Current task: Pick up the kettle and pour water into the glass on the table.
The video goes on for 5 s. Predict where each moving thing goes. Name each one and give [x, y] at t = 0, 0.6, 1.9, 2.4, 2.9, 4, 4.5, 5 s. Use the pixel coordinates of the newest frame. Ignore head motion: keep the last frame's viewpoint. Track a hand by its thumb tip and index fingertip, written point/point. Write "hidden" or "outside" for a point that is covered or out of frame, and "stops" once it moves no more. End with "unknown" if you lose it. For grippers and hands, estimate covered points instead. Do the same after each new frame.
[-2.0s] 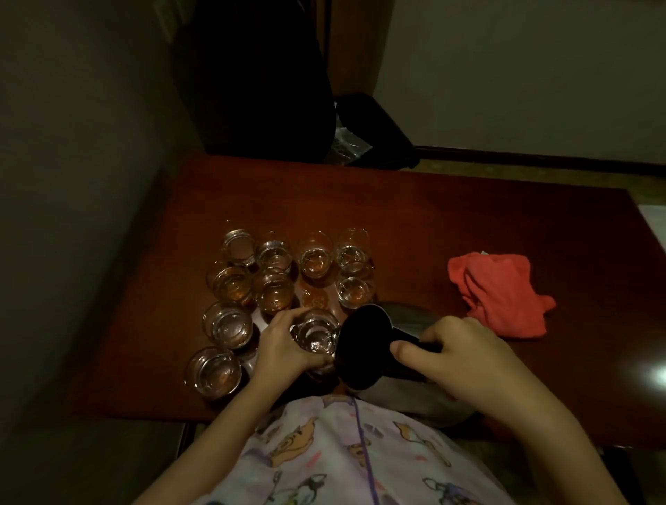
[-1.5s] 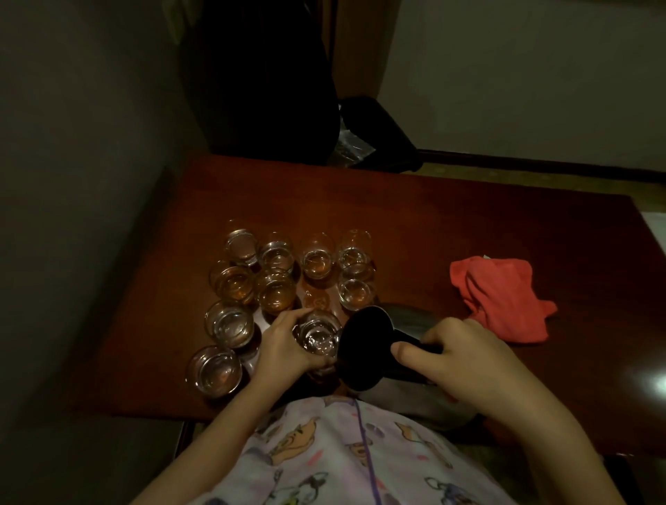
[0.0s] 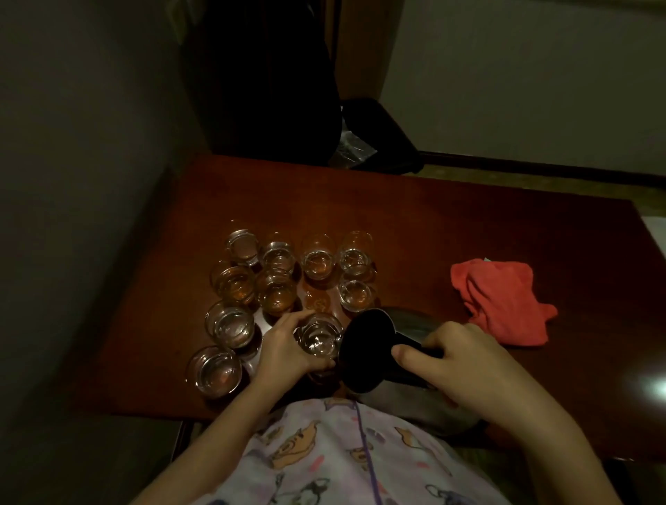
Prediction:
steel kettle with black lid: [403, 367] [402, 368] [401, 367] [402, 367] [400, 366] [402, 347] [396, 346] [394, 339]
clear drinking glass: [318, 337] [317, 338] [317, 337] [317, 338] [317, 339] [324, 289] [323, 293] [320, 295]
left hand: [337, 363]/[316, 312] [335, 366]/[314, 313] [336, 366]/[316, 314] [336, 366]/[316, 314] [335, 366]/[315, 314] [340, 310]/[315, 264] [336, 307]/[313, 265] [328, 264]/[307, 234]
right hand: [390, 352]/[437, 376] [386, 349]/[433, 373] [384, 349]/[435, 373] [383, 351]/[433, 373] [387, 351]/[434, 375] [438, 334]/[447, 384] [431, 336]/[442, 384] [432, 332]/[436, 378]

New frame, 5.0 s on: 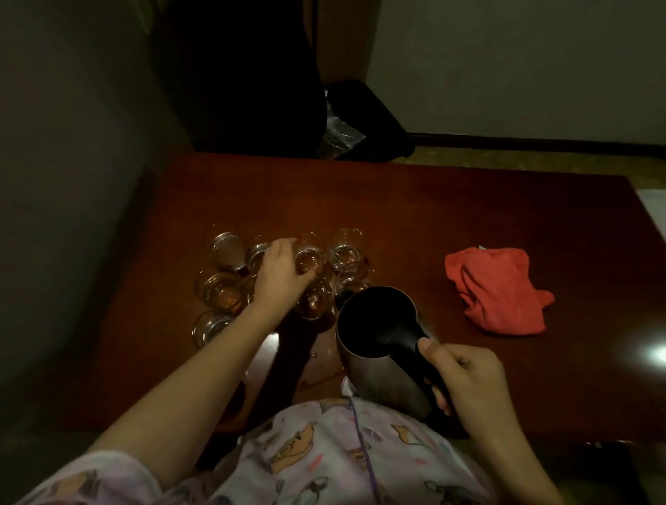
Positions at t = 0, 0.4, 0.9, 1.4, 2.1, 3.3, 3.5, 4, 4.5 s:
steel kettle with black lid: [387, 349] [386, 340] [384, 340] [381, 349] [382, 367] [402, 380] stops
clear drinking glass: [309, 256] [311, 251] [304, 236] [303, 301] [306, 350] [312, 356] stops
left hand: [317, 266]/[294, 235] [329, 266]/[301, 228] [324, 253]/[296, 210] [317, 326]/[294, 268] [323, 375]/[301, 319] [332, 379]/[310, 326] stops
right hand: [426, 342]/[432, 385] [416, 330]/[434, 383] [415, 328]/[429, 379] [412, 337]/[427, 387] [400, 354]/[446, 393] [381, 360]/[428, 377] stops

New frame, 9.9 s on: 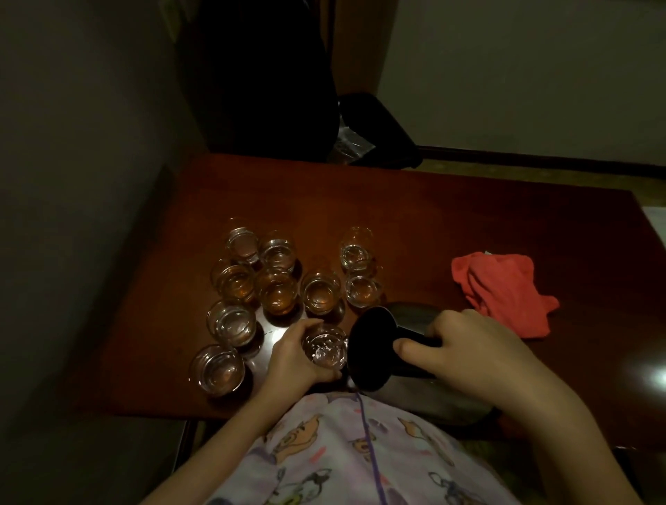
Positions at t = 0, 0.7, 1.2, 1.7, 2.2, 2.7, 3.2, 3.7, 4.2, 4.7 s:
steel kettle with black lid: [415, 361] [408, 347] [413, 349] [407, 342] [405, 337] [406, 336] [413, 333] [419, 336] [420, 338] [418, 345]
clear drinking glass: [325, 347] [322, 323] [321, 274] [313, 227] [321, 244] [321, 244] [316, 249] stops
clear drinking glass: [357, 251] [357, 251] [357, 251] [357, 251] [357, 251] [357, 251] [357, 251] [360, 244] [368, 235] [319, 307]
left hand: [343, 377]/[326, 324] [341, 355]/[321, 298] [339, 302]/[318, 248] [332, 244]/[306, 203] [333, 262]/[315, 226] [327, 260]/[321, 227] [384, 252]/[349, 221] [383, 251]/[354, 223] [393, 255]/[365, 210] [348, 329]/[322, 275]
right hand: [391, 341]/[443, 359] [441, 345]/[470, 389] [448, 343]/[462, 400] [439, 335]/[454, 391] [436, 331]/[452, 389] [435, 331]/[456, 386] [448, 330]/[456, 381] [451, 335]/[465, 378] [450, 336]/[468, 380] [455, 337]/[471, 369]

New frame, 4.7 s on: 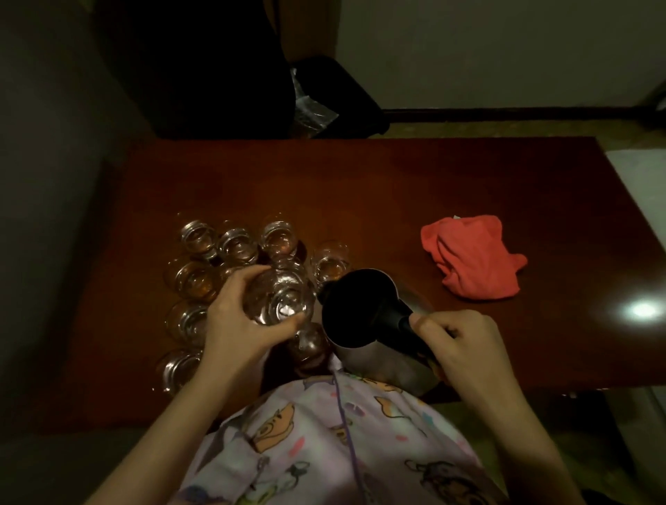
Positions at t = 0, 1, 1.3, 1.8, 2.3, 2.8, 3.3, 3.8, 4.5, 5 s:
steel kettle with black lid: [377, 329] [384, 351] [390, 354] [391, 358] [385, 361] [379, 362] [378, 361] [377, 360] stops
clear drinking glass: [279, 299] [297, 335] [302, 339] stops
left hand: [305, 321]/[275, 266] [322, 364]/[297, 303] [325, 368]/[304, 309] [328, 374]/[305, 312] [326, 374]/[302, 313] [323, 371]/[300, 310] [321, 371]/[300, 311] stops
right hand: [411, 318]/[432, 346] [363, 347]/[426, 356] [363, 348]/[432, 352] [359, 353]/[429, 355] [353, 362]/[423, 361] [345, 366]/[419, 363] [345, 363]/[419, 362] [340, 360]/[414, 356] [330, 355]/[403, 354] [330, 355]/[400, 357]

